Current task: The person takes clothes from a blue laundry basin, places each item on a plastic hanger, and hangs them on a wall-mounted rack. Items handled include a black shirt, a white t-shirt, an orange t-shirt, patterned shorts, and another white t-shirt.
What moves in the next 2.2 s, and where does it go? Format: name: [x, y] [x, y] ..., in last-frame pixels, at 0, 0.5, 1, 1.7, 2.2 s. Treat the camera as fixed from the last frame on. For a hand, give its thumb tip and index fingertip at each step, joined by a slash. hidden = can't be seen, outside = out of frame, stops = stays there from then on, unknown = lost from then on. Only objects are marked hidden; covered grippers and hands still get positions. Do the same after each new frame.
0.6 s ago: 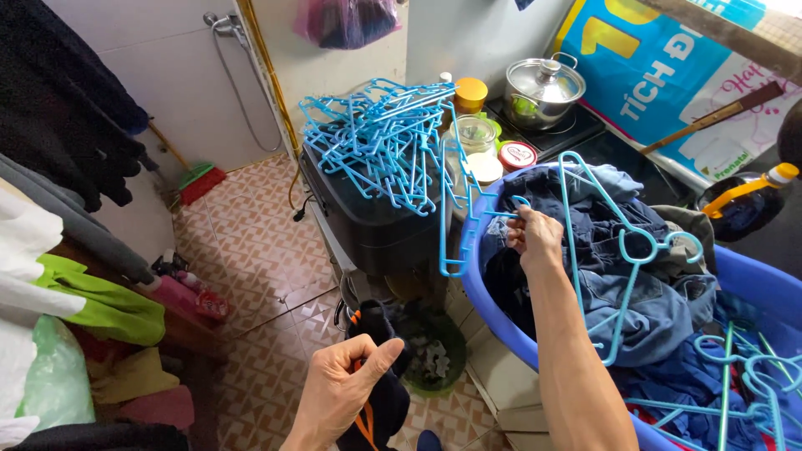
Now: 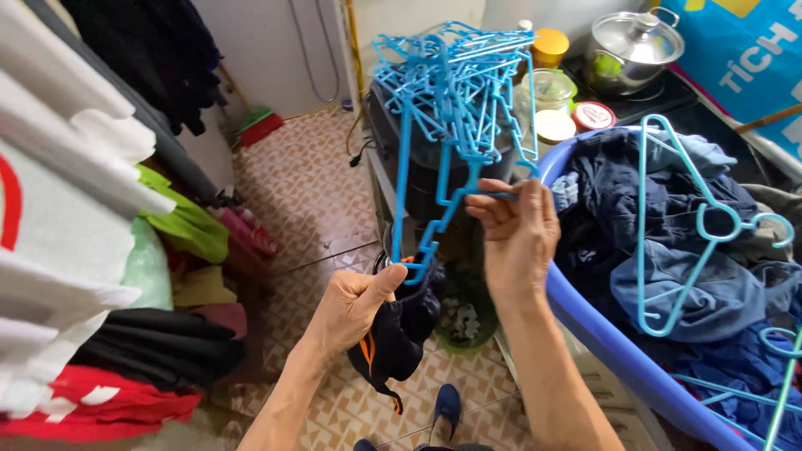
blue plastic hanger: [439, 188] [392, 296] [332, 343] [305, 361] [281, 336]
black shorts with orange drawstring: [399, 332] [329, 360] [319, 415] [287, 441] [271, 403]
left hand: [399, 270]/[387, 321] [221, 229]/[214, 292] [267, 289]/[270, 316] [238, 373]/[242, 360] [225, 331]/[230, 348]
right hand: [537, 185]/[517, 193] [466, 250]/[456, 266] [357, 273]/[351, 295] [327, 290]/[326, 311] [291, 265]/[288, 287]

